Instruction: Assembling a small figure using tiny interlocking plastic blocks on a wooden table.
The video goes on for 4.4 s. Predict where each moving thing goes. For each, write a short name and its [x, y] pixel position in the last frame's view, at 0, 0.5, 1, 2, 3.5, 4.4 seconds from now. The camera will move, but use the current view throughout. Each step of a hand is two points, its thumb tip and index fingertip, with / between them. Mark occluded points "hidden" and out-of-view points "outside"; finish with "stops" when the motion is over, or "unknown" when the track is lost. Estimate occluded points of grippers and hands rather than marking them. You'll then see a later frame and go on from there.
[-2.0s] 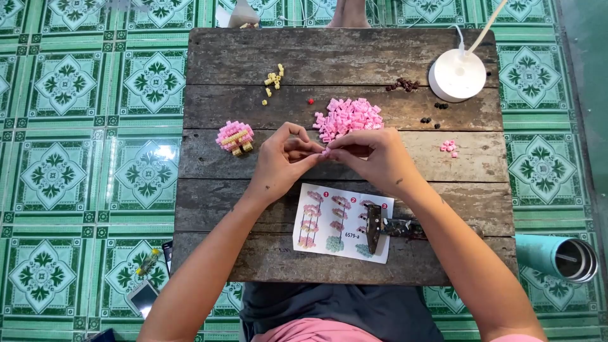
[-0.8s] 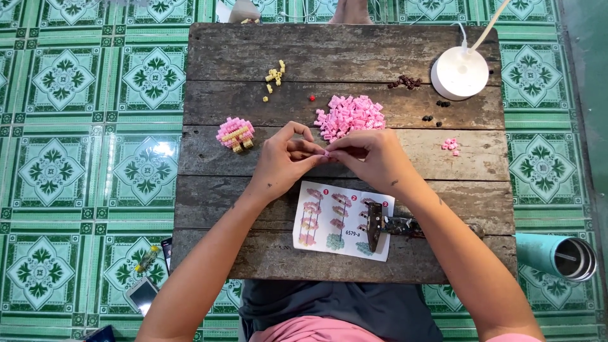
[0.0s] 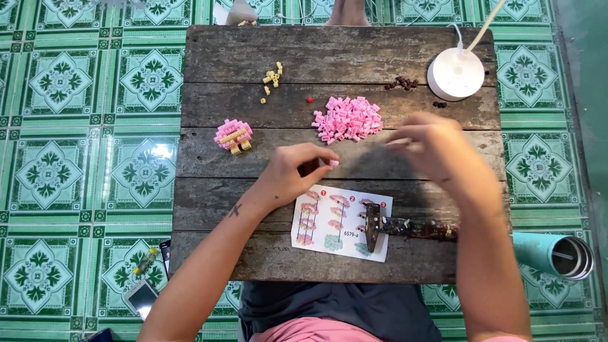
small pink block row: [333, 163] [326, 160] [328, 157] [347, 151] stops
left hand: [331, 165]/[337, 157] [327, 164]/[328, 155] [323, 164]/[324, 162] [346, 155]/[348, 145] stops
right hand: [394, 153]/[390, 145] [450, 144]/[445, 144] [384, 162]/[378, 157] [358, 153]/[354, 153] stops

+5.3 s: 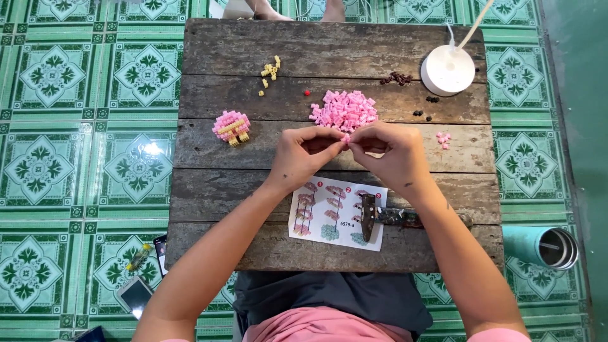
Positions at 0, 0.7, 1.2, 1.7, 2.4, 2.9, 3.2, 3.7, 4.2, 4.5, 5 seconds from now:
small pink block row: [346, 140] [346, 140] [346, 139] [346, 141] [337, 152] stops
left hand: [345, 146]/[346, 133] [344, 146]/[345, 135] [346, 146]/[346, 135] [343, 148]/[346, 137] [334, 154]/[337, 148] [330, 154]/[330, 152] [328, 157]/[328, 155] stops
right hand: [350, 147]/[350, 141] [349, 147]/[352, 140] [348, 149]/[352, 137] [350, 147]/[354, 138] [438, 133]/[436, 129] [353, 162]/[352, 157] [358, 165]/[355, 157] [345, 161]/[344, 155] stops

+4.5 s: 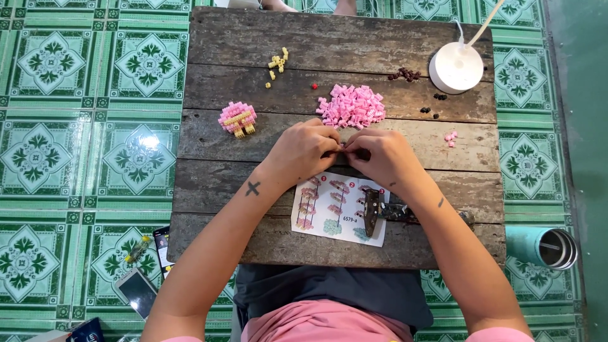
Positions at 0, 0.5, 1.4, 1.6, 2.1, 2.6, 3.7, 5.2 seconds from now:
tiny red block: [314, 85] [314, 85] [314, 85] [313, 86] [309, 61] [304, 31] hidden hidden
small yellow block: hidden hidden hidden hidden hidden [298, 26] [299, 44] hidden
right hand: [349, 159]/[350, 152] [349, 156]/[350, 151] [351, 143]/[348, 138] [319, 94]/[318, 84] [280, 75]/[263, 66] [305, 22]/[299, 27] [295, 24]/[286, 30] [368, 157]/[364, 148]

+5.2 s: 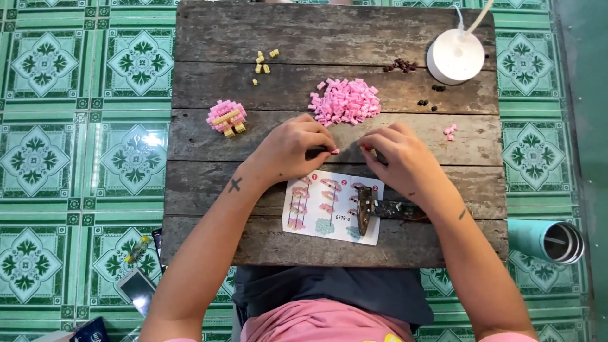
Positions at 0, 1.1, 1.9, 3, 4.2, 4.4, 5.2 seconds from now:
right hand: [363, 153]/[359, 144] [348, 157]/[348, 153] [358, 152]/[354, 148] [359, 156]/[358, 154] [358, 155]/[356, 153] [356, 154]/[356, 152] [367, 161]/[363, 153]

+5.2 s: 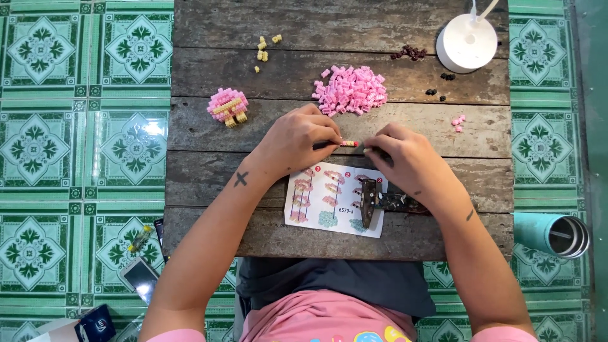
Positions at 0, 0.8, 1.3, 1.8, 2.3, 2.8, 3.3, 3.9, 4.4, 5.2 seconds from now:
left hand: [334, 147]/[334, 145] [335, 146]/[336, 144] [336, 146]/[336, 144] [335, 147]/[335, 144] [335, 146]/[335, 144] [332, 138]/[333, 136] [342, 132]/[345, 128] [368, 137]/[376, 135] [370, 142]/[379, 132] [368, 136]/[371, 128]
right hand: [371, 154]/[368, 145] [368, 148]/[365, 145] [367, 148]/[365, 146] [367, 149]/[363, 147] [366, 152]/[365, 149] [457, 125]/[455, 121] [465, 132]/[452, 128] [381, 139]/[381, 134] [375, 139]/[375, 136] [381, 132]/[381, 133]

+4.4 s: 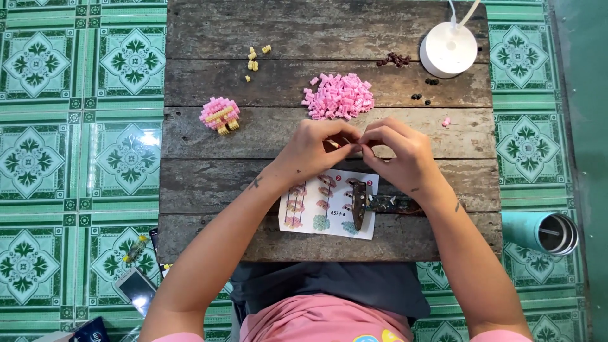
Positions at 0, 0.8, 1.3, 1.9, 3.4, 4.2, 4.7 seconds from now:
tiny pink block piece: [359, 145] [360, 137] [364, 140] [363, 138] [344, 116] [350, 125] [351, 128]
left hand: [357, 146]/[365, 136] [355, 140]/[357, 133] [360, 141]/[361, 130] [360, 140]/[361, 130] [344, 120]/[346, 108] [348, 129]/[354, 115] [351, 133]/[355, 121]
right hand: [362, 143]/[361, 140] [367, 136]/[366, 137] [365, 137]/[367, 145] [363, 138]/[365, 144] [375, 108]/[377, 108] [364, 126]/[364, 129] [358, 128]/[360, 134]

